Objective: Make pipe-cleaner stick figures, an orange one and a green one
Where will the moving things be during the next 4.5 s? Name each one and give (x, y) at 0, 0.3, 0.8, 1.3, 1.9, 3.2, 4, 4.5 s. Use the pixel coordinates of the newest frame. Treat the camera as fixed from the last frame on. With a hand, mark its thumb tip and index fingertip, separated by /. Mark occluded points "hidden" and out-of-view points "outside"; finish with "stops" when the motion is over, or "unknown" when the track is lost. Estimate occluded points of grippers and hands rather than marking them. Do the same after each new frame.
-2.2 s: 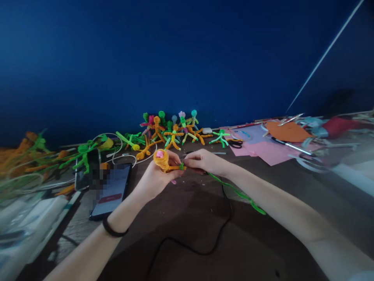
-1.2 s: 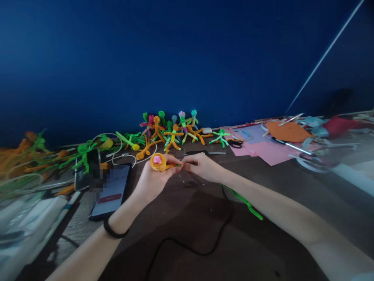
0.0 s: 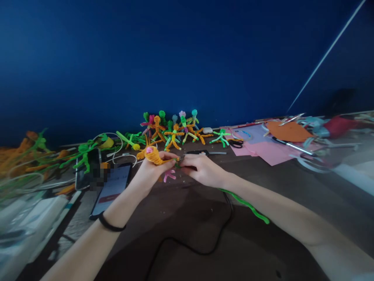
orange and pink pipe-cleaner figure: (156, 158) (156, 158) (162, 160) (160, 157) (170, 161) (170, 160) (163, 157) (165, 159)
long green pipe cleaner: (235, 196) (236, 197) (249, 209) (250, 208) (192, 164) (183, 168) (179, 158) (211, 150)
left hand: (177, 162)/(177, 159) (176, 162)/(175, 159) (177, 166)/(177, 166) (175, 161)/(177, 158) (177, 171)/(178, 165) (181, 172)/(179, 165) (179, 165)/(178, 160) (179, 165)/(180, 160)
right hand: (182, 170)/(177, 173) (181, 171)/(177, 174) (181, 174)/(181, 174) (182, 167)/(180, 165) (181, 169)/(180, 167) (180, 163)/(186, 165) (182, 164)/(183, 164) (185, 165)/(187, 169)

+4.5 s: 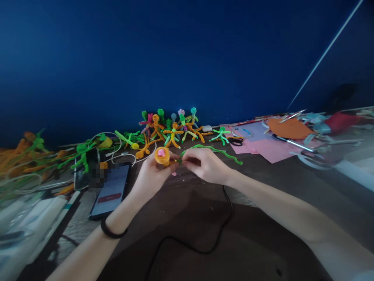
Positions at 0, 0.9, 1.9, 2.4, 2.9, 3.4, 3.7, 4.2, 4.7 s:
orange and pink pipe-cleaner figure: (163, 158) (160, 161) (177, 176) (180, 182) (178, 180) (181, 177) (181, 176) (183, 173) (179, 178)
long green pipe cleaner: (210, 148) (206, 177) (198, 177) (203, 180) (225, 157) (189, 148) (179, 164) (201, 144) (178, 163)
left hand: (178, 164)/(179, 159) (179, 169)/(179, 167) (176, 166)/(179, 169) (176, 166)/(177, 168) (176, 165)/(181, 162) (174, 166)/(180, 161) (172, 165)/(181, 162) (171, 163)/(177, 161) (171, 168)/(179, 167)

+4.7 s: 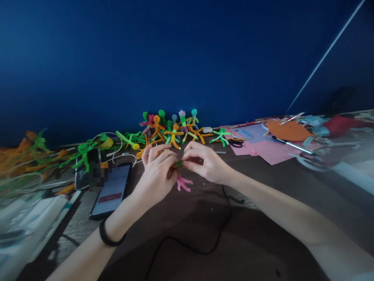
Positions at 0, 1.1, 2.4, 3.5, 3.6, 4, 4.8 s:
long green pipe cleaner: (179, 164) (209, 209) (176, 145) (180, 163) (179, 164) (180, 167) (185, 181)
left hand: (172, 169)/(180, 168) (176, 167)/(180, 164) (172, 162)/(176, 161) (171, 166)/(179, 158) (171, 168)/(180, 159) (170, 168)/(180, 161) (178, 169)/(179, 168)

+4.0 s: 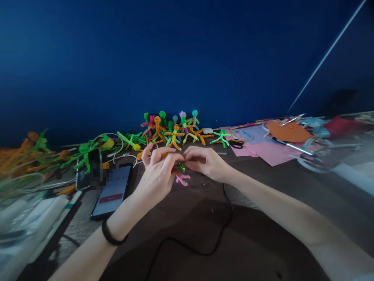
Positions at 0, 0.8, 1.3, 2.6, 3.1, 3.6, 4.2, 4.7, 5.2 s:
orange and pink pipe-cleaner figure: (180, 176) (180, 183) (180, 185) (175, 180) (180, 190) (175, 183) (182, 187) (180, 183) (182, 181)
long green pipe cleaner: (182, 167) (187, 182) (200, 185) (225, 192) (227, 194) (180, 157) (238, 162) (195, 118) (176, 145)
left hand: (171, 168)/(182, 161) (179, 169)/(180, 168) (181, 171)/(179, 171) (173, 169)/(171, 174) (180, 179)/(183, 184) (173, 167)/(169, 178) (177, 171)/(178, 171) (179, 174)/(182, 164) (179, 172)/(181, 170)
right hand: (185, 165)/(186, 167) (185, 166)/(187, 168) (183, 168)/(185, 170) (186, 173)/(178, 174) (183, 174)/(179, 176) (186, 166)/(180, 164) (184, 175)/(188, 178) (182, 172)/(188, 173) (184, 171)/(188, 172)

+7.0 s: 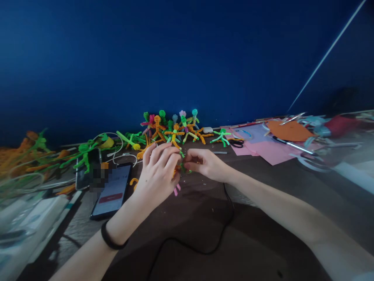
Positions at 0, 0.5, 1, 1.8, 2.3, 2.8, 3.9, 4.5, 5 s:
orange and pink pipe-cleaner figure: (177, 186) (183, 181) (175, 187) (174, 159) (171, 158) (171, 158) (176, 161) (176, 158) (176, 157)
long green pipe cleaner: (183, 168) (187, 174) (180, 180) (166, 198) (166, 198) (176, 194) (184, 159) (194, 129) (183, 158)
left hand: (174, 168)/(182, 164) (178, 169)/(184, 169) (177, 166)/(181, 170) (182, 167)/(179, 154) (177, 163)/(178, 156) (179, 161)/(179, 157) (186, 168)/(179, 159) (182, 168)/(180, 155) (180, 161)/(181, 163)
right hand: (184, 167)/(189, 168) (186, 164)/(191, 167) (186, 167)/(189, 168) (187, 160)/(184, 161) (185, 174)/(179, 178) (185, 166)/(181, 166) (186, 155)/(192, 158) (183, 166)/(185, 169) (186, 164)/(187, 167)

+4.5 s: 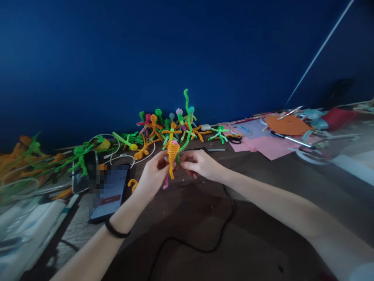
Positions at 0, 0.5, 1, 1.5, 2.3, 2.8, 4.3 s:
orange and pink pipe-cleaner figure: (172, 158) (172, 157) (170, 156) (168, 154) (171, 165) (168, 165) (174, 168)
long green pipe cleaner: (190, 127) (179, 157) (178, 156) (177, 160) (180, 165) (175, 164) (181, 166)
left hand: (178, 167)/(176, 155) (176, 161)/(177, 162) (174, 159)/(174, 157) (174, 159)/(173, 157) (177, 163)/(175, 162) (175, 163)/(172, 162) (180, 165)/(179, 166)
right hand: (179, 165)/(182, 168) (182, 164)/(184, 166) (182, 160)/(183, 162) (182, 158)/(181, 159) (180, 162)/(183, 163) (185, 167)/(176, 163) (181, 161)/(183, 163)

